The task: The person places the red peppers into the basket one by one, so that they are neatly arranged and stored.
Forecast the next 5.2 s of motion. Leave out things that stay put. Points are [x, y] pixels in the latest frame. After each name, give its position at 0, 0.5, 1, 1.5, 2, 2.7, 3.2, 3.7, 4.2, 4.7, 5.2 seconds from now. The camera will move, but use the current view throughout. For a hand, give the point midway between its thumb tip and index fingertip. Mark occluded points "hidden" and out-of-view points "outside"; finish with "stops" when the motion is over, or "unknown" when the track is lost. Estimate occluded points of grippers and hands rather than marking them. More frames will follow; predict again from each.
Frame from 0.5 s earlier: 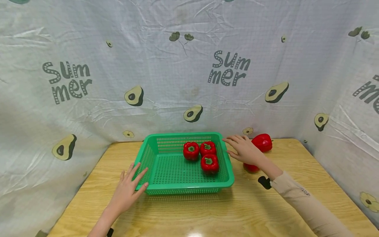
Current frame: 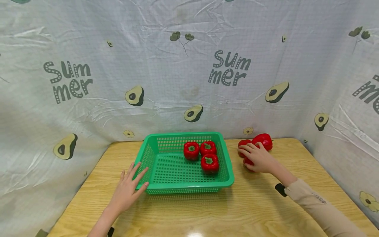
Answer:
red bell pepper: [253, 161] [253, 161] [253, 161] [254, 162] [254, 161] [252, 154] [249, 150] [242, 145] [229, 141] [212, 140] [195, 143]
right hand: [238, 157] [245, 165] [248, 164] [248, 163] [245, 163] [246, 154] [244, 149] [235, 145] [220, 144] [203, 143] [186, 148]

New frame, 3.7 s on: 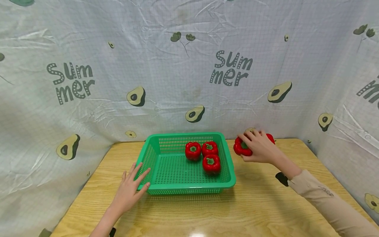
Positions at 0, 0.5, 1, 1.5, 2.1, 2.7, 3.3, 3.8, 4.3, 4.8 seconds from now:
red bell pepper: [244, 145] [231, 142] [214, 140] [196, 144] [187, 155] [191, 162] [192, 164] stops
right hand: [237, 146] [221, 144] [205, 144] [187, 149] [178, 159] [183, 166] [184, 168] [183, 168] [185, 164] [198, 162]

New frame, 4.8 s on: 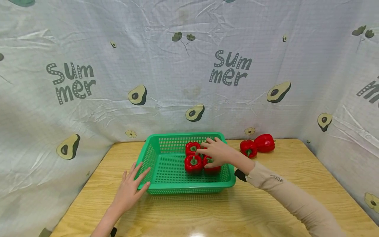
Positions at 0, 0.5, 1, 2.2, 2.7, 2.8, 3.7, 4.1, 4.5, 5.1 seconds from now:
red bell pepper: [248, 149] [248, 149] [248, 149] [248, 148] [248, 148] [248, 149] [248, 151] [248, 152] [246, 152] [240, 148]
right hand: [198, 161] [214, 158] [233, 145] [242, 151] [241, 152] [241, 152] [243, 153] [242, 153] [240, 151] [235, 147]

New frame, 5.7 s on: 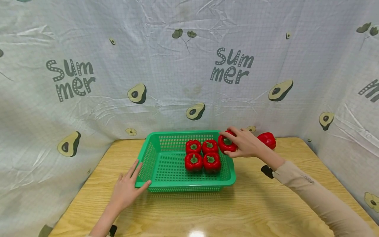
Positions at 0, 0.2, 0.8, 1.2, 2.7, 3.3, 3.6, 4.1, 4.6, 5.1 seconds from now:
red bell pepper: [227, 142] [220, 140] [200, 139] [190, 143] [177, 146] [176, 148] stops
right hand: [219, 143] [212, 142] [193, 143] [184, 147] [170, 148] [170, 150] [170, 151] [171, 149] [176, 144] [190, 140]

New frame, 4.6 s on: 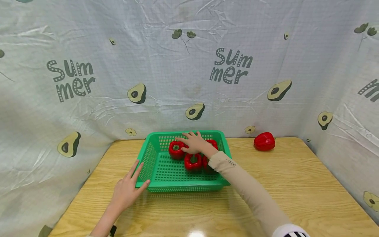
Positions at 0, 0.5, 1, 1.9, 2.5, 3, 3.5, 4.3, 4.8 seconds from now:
right hand: [176, 144] [189, 140] [219, 144] [258, 141] [268, 138] [265, 143] [266, 142] [265, 144] [260, 145]

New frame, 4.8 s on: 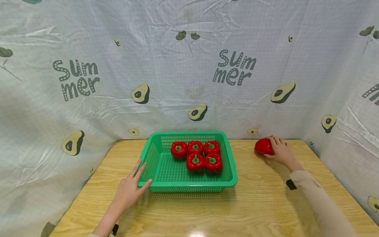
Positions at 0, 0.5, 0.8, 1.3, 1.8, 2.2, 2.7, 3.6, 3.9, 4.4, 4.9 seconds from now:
red bell pepper: [265, 147] [266, 149] [263, 150] [257, 151] [247, 151] [240, 148] [230, 145] [192, 145] [184, 149] [177, 154] [177, 157]
right hand: [263, 147] [261, 148] [257, 148] [251, 150] [239, 150] [232, 148] [222, 145] [183, 149] [176, 152] [168, 156] [168, 160]

